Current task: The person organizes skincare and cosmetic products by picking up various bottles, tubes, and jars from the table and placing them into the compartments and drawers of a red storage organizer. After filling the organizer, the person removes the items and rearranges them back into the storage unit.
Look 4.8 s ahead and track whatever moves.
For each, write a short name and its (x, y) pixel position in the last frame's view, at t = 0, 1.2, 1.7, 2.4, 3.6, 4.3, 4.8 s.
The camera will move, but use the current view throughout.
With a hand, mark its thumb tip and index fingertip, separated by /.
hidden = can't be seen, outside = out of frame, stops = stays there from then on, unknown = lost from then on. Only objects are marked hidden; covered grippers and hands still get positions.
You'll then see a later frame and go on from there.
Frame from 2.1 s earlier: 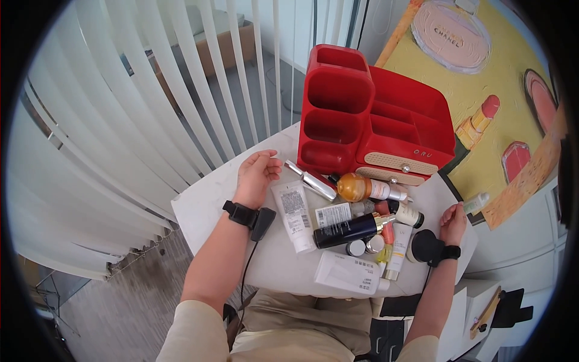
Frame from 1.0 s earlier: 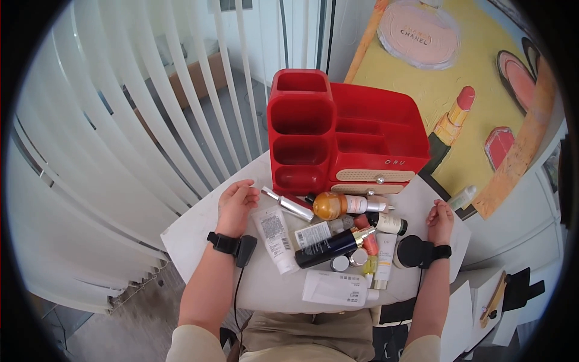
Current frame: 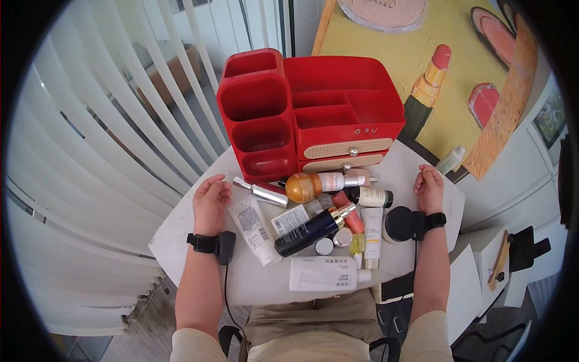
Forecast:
round amber bottle: (302, 187) (303, 187) (300, 178) hidden (245, 70) stops
left hand: (218, 182)/(223, 177) (309, 197)/(308, 168) (310, 194)/(309, 162) (263, 66)/(247, 52) (219, 188)/(224, 181) stops
right hand: (425, 169)/(420, 168) (424, 168)/(419, 168) (424, 168)/(419, 169) (423, 169)/(418, 170) (391, 241)/(401, 201) (377, 254)/(379, 242) (351, 223)/(355, 203)

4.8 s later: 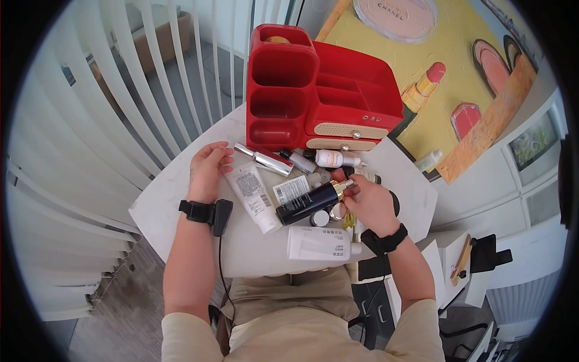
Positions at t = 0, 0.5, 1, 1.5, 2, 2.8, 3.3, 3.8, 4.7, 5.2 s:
coral cosmetic tube: (340, 176) (348, 176) (405, 102) (384, 91) (391, 83) (379, 86) (369, 81) (369, 80) (372, 77) (372, 77)
right hand: (348, 197)/(353, 180) (360, 187)/(364, 170) (407, 96)/(418, 90) (394, 84)/(399, 78) (403, 89)/(406, 80) (370, 94)/(378, 92) (374, 95)/(371, 98) (376, 94)/(372, 98) (356, 170)/(358, 154) (360, 165)/(361, 156)

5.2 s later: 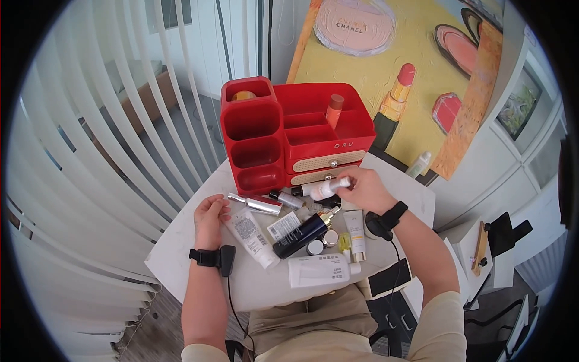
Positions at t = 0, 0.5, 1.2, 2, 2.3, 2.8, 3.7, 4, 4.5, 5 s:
white pump bottle: (328, 188) (356, 121) (343, 121) stops
gray bottle with black cap: (288, 199) (288, 199) (288, 199) (288, 199) (289, 199) (288, 202) (345, 145) (383, 113) (349, 120) (356, 118)
left hand: (219, 200)/(222, 196) (220, 201)/(223, 197) (220, 201)/(222, 197) (248, 197)/(252, 188) (292, 196)/(300, 186) (289, 206)/(290, 196) (354, 159)/(359, 135) (386, 110)/(391, 102) (353, 108)/(350, 106) (378, 126)/(387, 120)
right hand: (341, 191)/(341, 182) (362, 115)/(371, 114) (402, 146)/(397, 149) (398, 174)/(390, 173) (398, 175)/(391, 173) (395, 177)/(389, 174) (392, 179)/(388, 175) stops

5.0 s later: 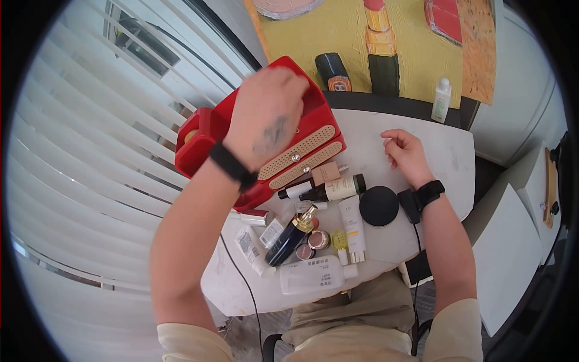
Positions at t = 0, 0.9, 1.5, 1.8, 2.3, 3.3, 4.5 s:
small white bottle with black cap: (296, 190) (298, 191) (287, 194) (289, 193) (274, 115) (293, 104) (293, 104)
left hand: (293, 103)/(303, 87) (286, 206)/(278, 198) (276, 203)/(272, 198) (280, 199)/(278, 189) (252, 127)/(249, 105) (246, 122)/(250, 95) (209, 225)/(212, 219)
right hand: (387, 144)/(381, 139) (387, 144)/(382, 138) (387, 144)/(383, 139) (388, 145)/(382, 139) (387, 145)/(383, 140) (389, 146)/(383, 139) (351, 164)/(349, 154)

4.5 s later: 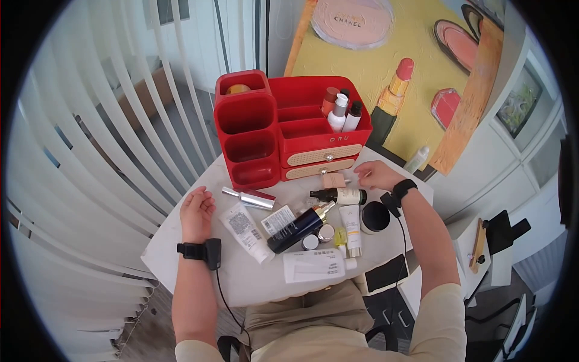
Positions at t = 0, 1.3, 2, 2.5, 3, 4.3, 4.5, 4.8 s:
beige foundation bottle: (335, 180) (376, 157) (362, 111) stops
navy bottle with gold pump: (298, 230) (298, 230) (298, 230) (298, 230) (298, 230) (314, 217) (314, 217) (305, 196)
left hand: (200, 193)/(204, 188) (203, 193)/(206, 188) (203, 193)/(207, 189) (204, 193)/(208, 188) (209, 193)/(210, 188) (329, 224)/(326, 203) (328, 225)/(327, 205) (327, 205)/(329, 179)
right hand: (362, 180)/(357, 173) (387, 146)/(386, 147) (365, 97)/(366, 97) (397, 132)/(392, 136) (404, 165)/(396, 162) (397, 166)/(391, 163) stops

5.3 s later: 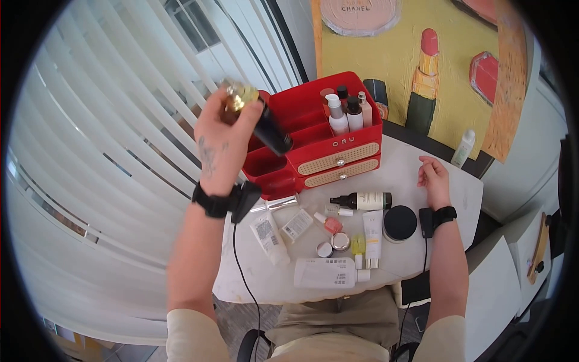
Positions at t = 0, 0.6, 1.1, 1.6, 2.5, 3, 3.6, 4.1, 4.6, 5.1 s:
navy bottle with gold pump: (264, 125) (311, 90) stops
left hand: (256, 104)/(239, 92) (312, 73)/(294, 65) (319, 78)/(304, 68) (233, 134)/(231, 117) (228, 200)/(230, 198) (241, 205)/(241, 201) (245, 209)/(245, 204) stops

